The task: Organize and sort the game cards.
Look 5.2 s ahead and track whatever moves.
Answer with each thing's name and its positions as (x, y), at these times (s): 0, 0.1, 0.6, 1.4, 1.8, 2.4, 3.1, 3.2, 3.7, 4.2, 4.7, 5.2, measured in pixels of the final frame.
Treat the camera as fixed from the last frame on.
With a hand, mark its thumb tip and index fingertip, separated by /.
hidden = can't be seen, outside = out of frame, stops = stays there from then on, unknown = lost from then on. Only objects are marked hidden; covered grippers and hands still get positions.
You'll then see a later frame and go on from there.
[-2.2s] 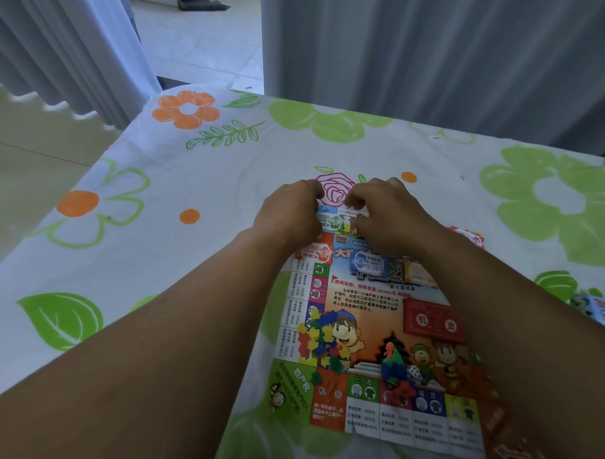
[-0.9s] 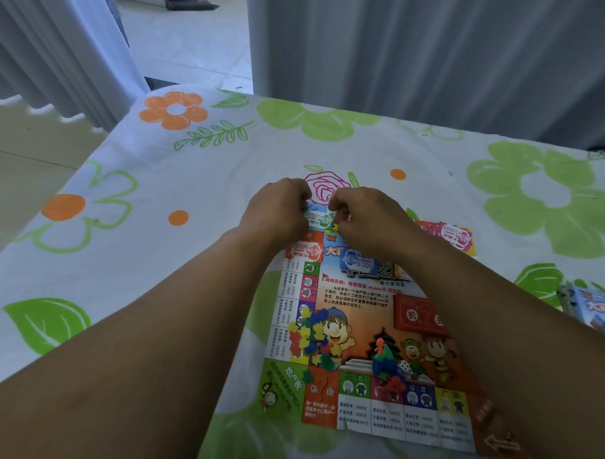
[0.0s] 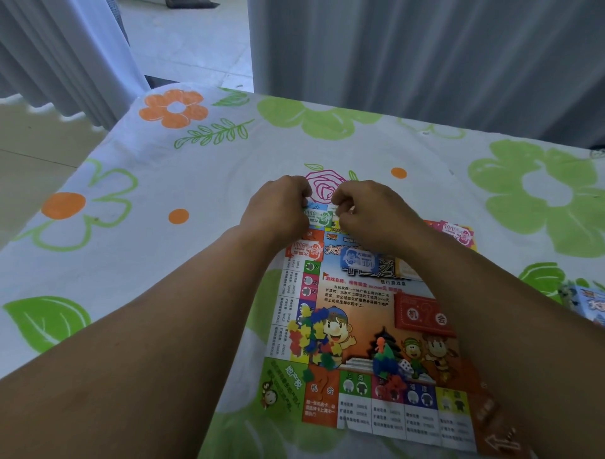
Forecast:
left hand: (303, 216)/(310, 193) (303, 216)/(310, 189) (349, 224)/(358, 192) stops
right hand: (345, 207)/(333, 202) (358, 201)/(342, 194) (382, 233)/(373, 203) (374, 229)/(364, 206) (383, 230)/(369, 204) (376, 231)/(365, 207) (368, 232)/(361, 207) (368, 233)/(361, 207) (374, 229)/(370, 203) (384, 218)/(377, 208) (371, 232)/(370, 207) (367, 234)/(366, 214)

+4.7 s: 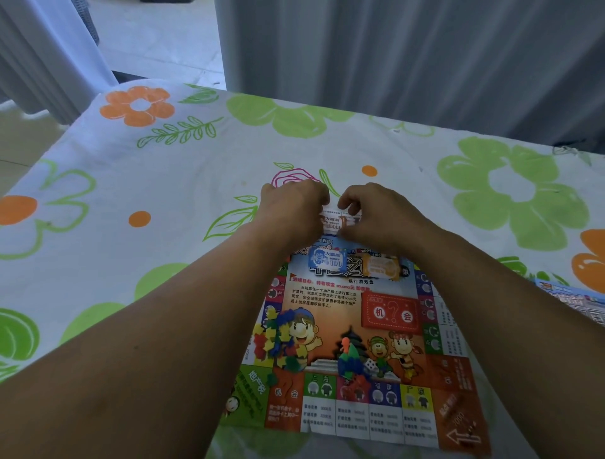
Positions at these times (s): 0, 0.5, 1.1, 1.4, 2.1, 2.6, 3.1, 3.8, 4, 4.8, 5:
left hand: (317, 220)/(326, 194) (314, 220)/(326, 194) (318, 214)/(333, 184) (358, 225)/(369, 191) (361, 226)/(374, 198) (359, 226)/(373, 198) (362, 226)/(374, 200) (362, 226)/(374, 201) (362, 226)/(375, 201) (409, 233)/(418, 201) (408, 233)/(417, 208)
right hand: (340, 231)/(339, 206) (336, 233)/(335, 212) (387, 222)/(372, 205) (389, 235)/(385, 211) (383, 240)/(383, 220) (382, 238)/(381, 224) (380, 241)/(383, 225) (384, 240)/(382, 224) (384, 241)/(383, 221) (425, 247)/(422, 217) (423, 246)/(421, 226)

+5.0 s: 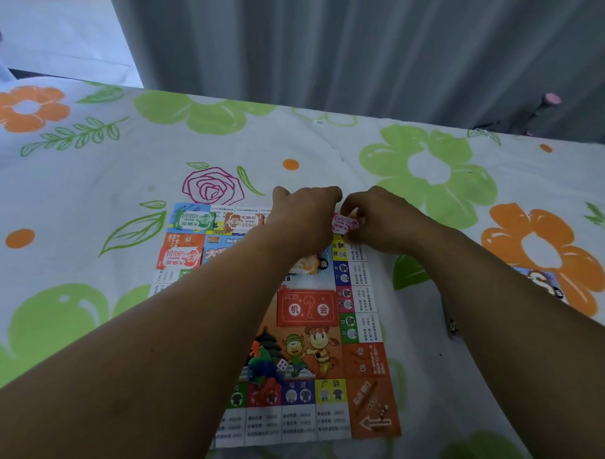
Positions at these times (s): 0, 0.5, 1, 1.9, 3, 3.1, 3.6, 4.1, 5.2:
left hand: (328, 225)/(336, 199) (330, 224)/(332, 194) (328, 226)/(336, 199) (324, 225)/(334, 199) (327, 223)/(332, 200) (327, 219)/(331, 189) (301, 214)/(316, 180) (321, 216)/(323, 186) (277, 187)/(285, 164)
right hand: (342, 237)/(340, 216) (347, 236)/(338, 206) (348, 231)/(338, 209) (349, 230)/(339, 211) (351, 233)/(339, 212) (350, 232)/(340, 209) (346, 236)/(339, 210) (349, 234)/(339, 212) (338, 226)/(335, 201)

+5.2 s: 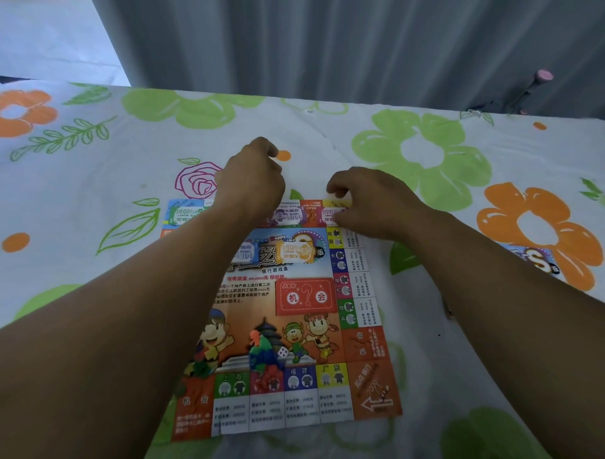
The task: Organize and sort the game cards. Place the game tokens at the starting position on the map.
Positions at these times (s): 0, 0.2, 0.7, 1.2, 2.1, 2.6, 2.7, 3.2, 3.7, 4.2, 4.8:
red game token: (272, 375) (272, 375) (272, 375) (272, 375) (272, 375) (272, 375) (272, 375) (272, 375) (269, 372) (264, 369) (370, 385)
left hand: (268, 178)/(275, 155) (249, 190)/(263, 172) (263, 195)/(269, 180) (260, 193)/(268, 176) (189, 229)/(220, 205) (175, 365)/(197, 324) (177, 372)/(201, 328) (209, 408)/(226, 356) (202, 410)/(228, 365) (209, 407)/(225, 363) (273, 403)/(277, 367)
right hand: (332, 214)/(328, 189) (305, 215)/(299, 190) (305, 213)/(299, 203) (306, 211)/(298, 198) (274, 237)/(264, 226) (259, 345)/(249, 327) (263, 358)/(254, 345) (274, 382)/(274, 382) (247, 383)/(267, 344) (267, 364)/(271, 381) (370, 378)/(369, 378)

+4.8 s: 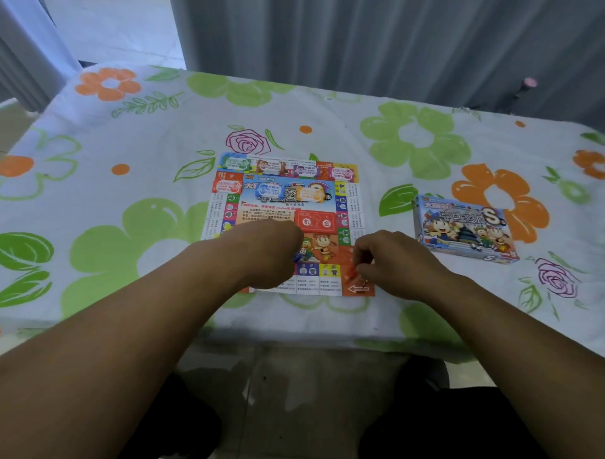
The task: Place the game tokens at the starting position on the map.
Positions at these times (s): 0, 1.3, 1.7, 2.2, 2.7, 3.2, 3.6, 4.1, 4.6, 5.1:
blue game token: hidden (286, 250) (286, 250) (286, 249) (356, 247) (367, 259) (366, 267) (365, 269) hidden hidden
left hand: (295, 261)/(297, 248) (262, 236)/(272, 227) (260, 234)/(272, 227) (260, 232)/(270, 226) (291, 236)/(300, 229) (308, 242)/(315, 232) (328, 248)/(330, 239) (315, 240)/(320, 233) (291, 233)/(297, 227) (294, 230)/(298, 224)
right hand: (357, 265)/(356, 266) (294, 248)/(291, 239) (279, 249)/(282, 240) (282, 241)/(286, 241) (359, 248)/(357, 246) (371, 256)/(371, 256) (367, 262)/(369, 262) (366, 267)/(365, 256) (335, 273)/(347, 256) (343, 267)/(339, 260)

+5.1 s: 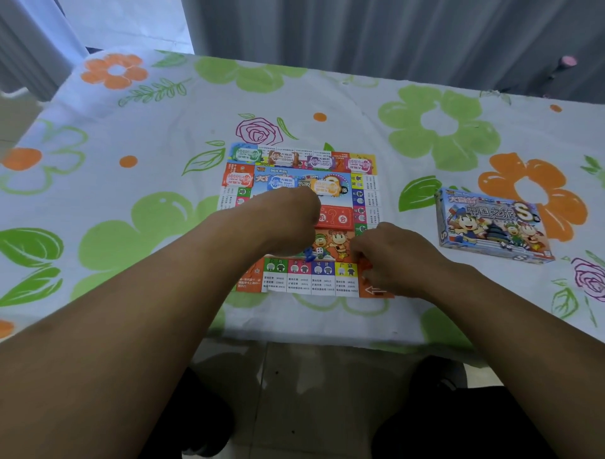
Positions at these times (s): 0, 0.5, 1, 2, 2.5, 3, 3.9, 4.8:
blue game token: (309, 255) (309, 255) (308, 254) (347, 250) (370, 248) (371, 282) stops
left hand: (307, 228)/(312, 221) (310, 228)/(312, 221) (283, 218)/(294, 214) (318, 225)/(323, 227) (354, 240)/(354, 248) (351, 228)/(344, 232) (349, 225)/(341, 225) (285, 219)/(303, 210)
right hand: (359, 267)/(355, 259) (354, 271)/(350, 260) (308, 253)/(303, 243) (327, 234)/(333, 229) (373, 242)/(369, 239) (372, 277)/(370, 273) (374, 271)/(380, 275) (341, 231)/(336, 228)

